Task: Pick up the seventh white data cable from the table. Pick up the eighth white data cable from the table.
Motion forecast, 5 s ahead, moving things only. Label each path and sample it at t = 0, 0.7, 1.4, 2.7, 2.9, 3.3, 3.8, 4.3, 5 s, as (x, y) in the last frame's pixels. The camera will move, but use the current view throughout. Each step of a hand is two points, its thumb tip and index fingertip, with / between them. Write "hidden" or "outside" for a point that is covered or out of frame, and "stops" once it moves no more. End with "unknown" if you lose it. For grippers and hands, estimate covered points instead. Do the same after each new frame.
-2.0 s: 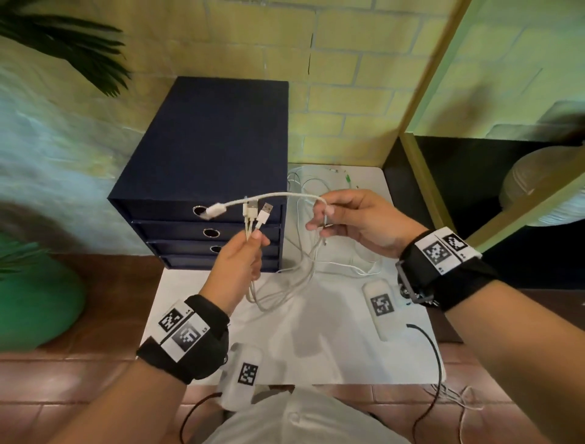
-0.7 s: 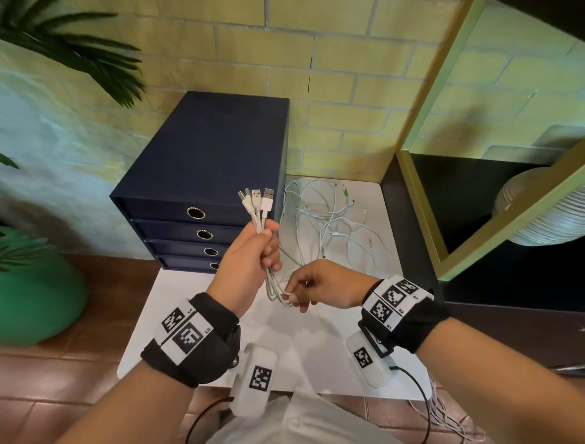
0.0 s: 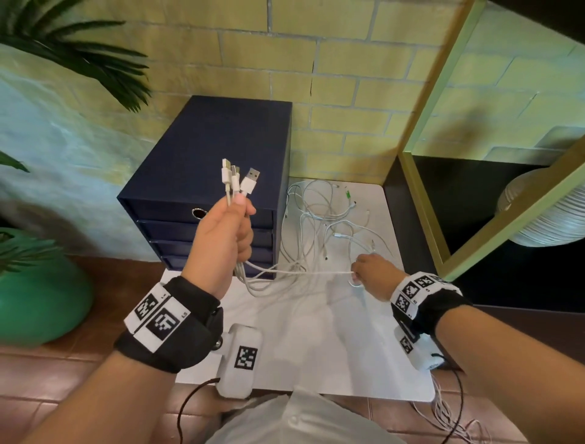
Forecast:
bundle of white data cables: (239, 252) (233, 255) (226, 262) (240, 256) (240, 253) (253, 256) (270, 244) (259, 244) (223, 248)
white data cable: (315, 273) (351, 170) (330, 280) hidden hidden hidden hidden hidden hidden
white data cable: hidden hidden (368, 254) (377, 149) (399, 132) (370, 195) (314, 211) (288, 261) (324, 234)
left hand: (238, 196)/(252, 215) (224, 198)/(242, 213) (222, 205)/(237, 222) (233, 202)/(250, 215) (234, 201)/(251, 213) (259, 211)/(266, 220) (278, 209)/(287, 209) (255, 199)/(268, 218) (215, 188)/(228, 206)
right hand: (360, 275)/(357, 279) (402, 104)/(392, 86) (381, 282)/(371, 275) (428, 105)/(419, 106) (455, 79)/(448, 82) (372, 148)/(368, 150) (334, 192)/(327, 188) (293, 266)/(286, 266) (375, 226)/(366, 231)

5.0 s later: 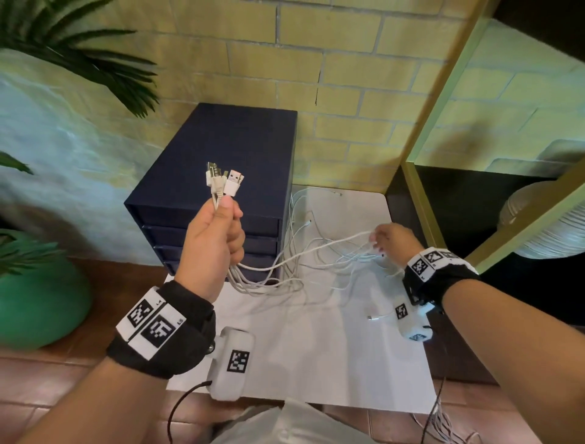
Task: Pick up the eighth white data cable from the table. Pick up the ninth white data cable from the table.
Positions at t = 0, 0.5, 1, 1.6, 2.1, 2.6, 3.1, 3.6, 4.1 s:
bundle of white data cables: (230, 256) (217, 252) (264, 257) (282, 264) (260, 260) (224, 250) (257, 263) (275, 261) (284, 260)
white data cable: (329, 244) (332, 194) (336, 234) (343, 285) (312, 237) (285, 218) hidden hidden hidden
white data cable: hidden hidden hidden hidden (352, 243) (380, 237) (399, 174) (345, 138) (340, 300)
left hand: (224, 197)/(236, 215) (203, 188)/(218, 208) (300, 207)/(280, 221) (308, 221)/(310, 236) (264, 203)/(272, 216) (216, 186)/(225, 193) (263, 208)/(273, 208) (273, 202)/(287, 214) (283, 207)/(302, 205)
right hand: (379, 236)/(369, 241) (381, 162)/(372, 177) (321, 207)/(334, 226) (311, 227)/(315, 229) (344, 212)/(351, 225) (392, 203)/(384, 211) (397, 151)/(392, 156) (386, 158)/(381, 157) (338, 282)/(332, 283)

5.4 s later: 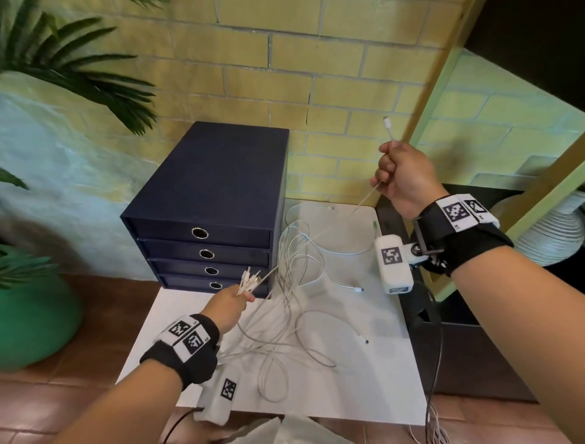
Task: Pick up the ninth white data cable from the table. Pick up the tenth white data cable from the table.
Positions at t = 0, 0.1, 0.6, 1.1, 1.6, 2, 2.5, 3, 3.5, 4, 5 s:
bundle of white data cables: (258, 316) (255, 313) (261, 302) (275, 283) (253, 266) (236, 264) (236, 263) (240, 260) (227, 260) (231, 257) (226, 263)
white data cable: (361, 203) (377, 203) (295, 274) (295, 297) (301, 298) (325, 233) (314, 237) (294, 300) (313, 276) (308, 246) hidden
left hand: (244, 294)/(255, 300) (247, 285)/(257, 290) (267, 261)/(271, 278) (280, 238)/(292, 245) (244, 201)/(256, 216) (219, 192)/(231, 208) (215, 194)/(228, 209) (218, 191)/(231, 204) (199, 186)/(212, 200) (205, 186)/(218, 200) (203, 191)/(218, 206)
right hand: (390, 151)/(381, 150) (383, 156)/(372, 153) (283, 252)/(279, 250) (279, 255)/(301, 245) (303, 283)/(306, 295) (370, 230)/(363, 239) (347, 210)/(335, 202) (293, 306)/(280, 299) (336, 301)/(331, 304) (371, 233)/(379, 238) (350, 286)/(345, 288)

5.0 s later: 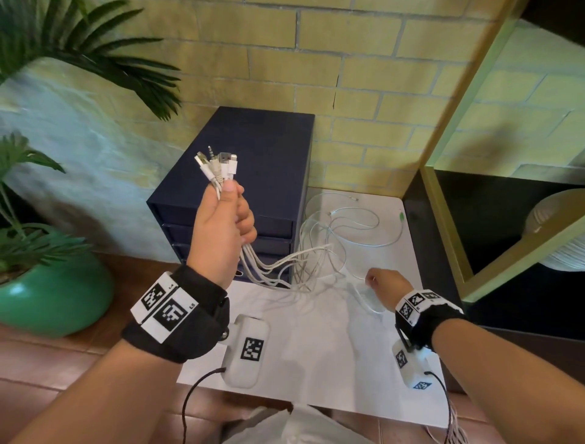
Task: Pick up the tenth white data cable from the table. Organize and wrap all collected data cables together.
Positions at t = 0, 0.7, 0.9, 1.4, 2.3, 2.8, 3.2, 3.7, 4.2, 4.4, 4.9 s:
bundle of white data cables: (249, 255) (241, 253) (242, 252) (252, 252) (290, 218) (328, 215) (339, 202) (308, 167) (297, 161) (299, 132) (315, 112)
left hand: (227, 180)/(241, 195) (212, 175)/(226, 189) (211, 175)/(225, 189) (230, 179)/(245, 194) (258, 186)/(272, 192) (313, 210)/(286, 169) (336, 202)/(333, 226) (260, 150)/(271, 178) (230, 145)/(247, 175) (220, 143)/(238, 172) (224, 146)/(242, 175)
right hand: (373, 281)/(368, 283) (397, 274)/(396, 274) (403, 271)/(400, 271) (367, 214)/(375, 190) (318, 226)/(334, 245) (348, 189)/(386, 217) (339, 213)/(357, 217) (350, 228)/(362, 237) (374, 224)/(381, 231) (383, 183)/(381, 191) (453, 89)/(451, 86)

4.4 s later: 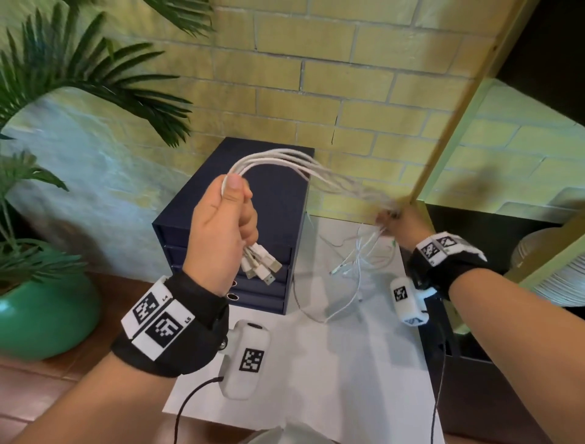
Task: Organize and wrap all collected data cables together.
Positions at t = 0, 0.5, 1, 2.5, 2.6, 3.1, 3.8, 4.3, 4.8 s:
bundle of white data cables: (302, 167) (317, 151) (324, 219) (338, 189) (338, 186) (332, 224) (329, 235) (337, 244) (312, 238)
left hand: (233, 175)/(248, 202) (236, 178)/(250, 205) (267, 202)/(281, 225) (314, 211)/(309, 242) (313, 207)/(307, 241) (368, 258)/(359, 239) (344, 238)/(327, 264) (357, 253)/(365, 274) (331, 236)/(326, 268)
right hand: (377, 215)/(375, 222) (439, 136)/(436, 134) (398, 278)/(376, 244) (340, 162)/(352, 167) (344, 152)/(366, 148) (340, 120)/(345, 135) (310, 163)/(327, 167) (341, 151)/(345, 156) (344, 187)/(328, 164)

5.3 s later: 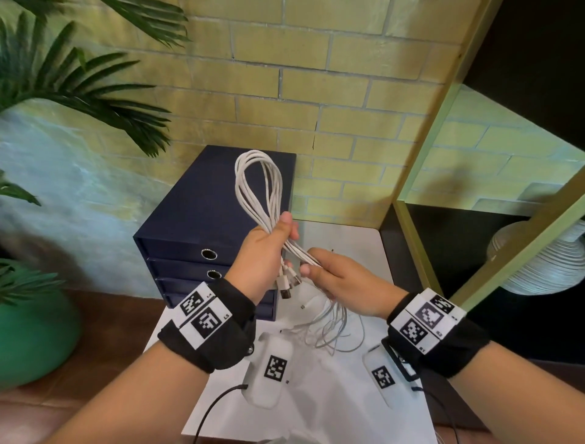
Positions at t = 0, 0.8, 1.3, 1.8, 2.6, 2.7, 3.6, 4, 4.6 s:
bundle of white data cables: (274, 224) (238, 225) (271, 239) (292, 243) (297, 242) (294, 242) (312, 252) (312, 243) (309, 247)
left hand: (287, 211)/(296, 240) (238, 203)/(254, 219) (279, 225)/(285, 246) (312, 237)/(324, 243) (334, 258)/(306, 263) (318, 244)/(300, 267) (322, 269)/(304, 289) (319, 245)/(307, 286) (329, 274)/(315, 286)
right hand: (298, 267)/(305, 277) (332, 307)/(307, 268) (299, 299)/(283, 302) (297, 249)/(309, 236) (296, 229)/(308, 226) (298, 233)/(308, 224) (303, 214)/(320, 210) (327, 181)/(316, 209) (311, 188)/(325, 217)

